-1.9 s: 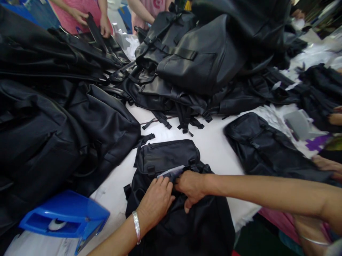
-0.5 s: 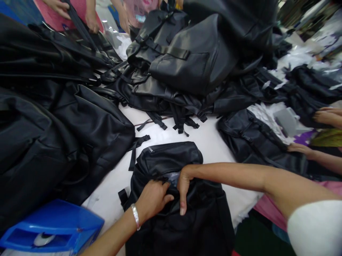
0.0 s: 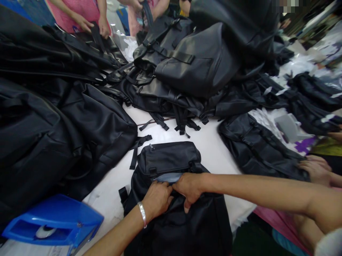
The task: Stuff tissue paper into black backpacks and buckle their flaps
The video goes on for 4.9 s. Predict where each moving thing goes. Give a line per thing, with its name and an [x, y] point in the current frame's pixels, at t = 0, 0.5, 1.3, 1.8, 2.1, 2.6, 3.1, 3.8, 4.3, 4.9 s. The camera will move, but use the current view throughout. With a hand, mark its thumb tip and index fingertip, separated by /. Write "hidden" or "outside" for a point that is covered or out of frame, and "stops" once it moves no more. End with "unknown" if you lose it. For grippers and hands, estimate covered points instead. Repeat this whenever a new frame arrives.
black flap backpack: [177, 204] [176, 204] [183, 167] [190, 157] [187, 174] [181, 211] [179, 223] [176, 223] [177, 215] [177, 214]
left hand: [172, 198]/[172, 194] [169, 196]/[156, 196] unknown
right hand: [186, 213]/[179, 193] [185, 205]/[183, 199] [187, 187]/[186, 193] [306, 208]/[280, 200] unknown

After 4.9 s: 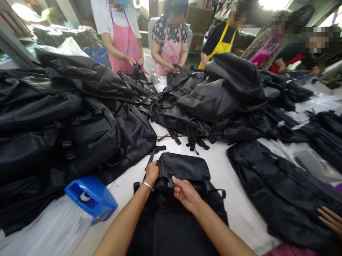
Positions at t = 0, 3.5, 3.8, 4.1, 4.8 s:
left hand: [162, 166]/[163, 168] [172, 203]/[166, 198] [163, 199]/[165, 192] [164, 196]/[167, 193] [157, 204]/[159, 203]

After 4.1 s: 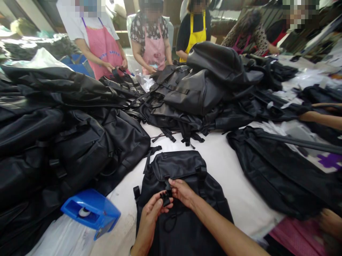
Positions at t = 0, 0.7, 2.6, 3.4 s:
black flap backpack: [184, 209] [184, 207] [182, 188] [182, 194]
left hand: [161, 198]/[165, 193] [153, 208]/[157, 206] [167, 186]/[163, 183] [167, 186]/[164, 185]

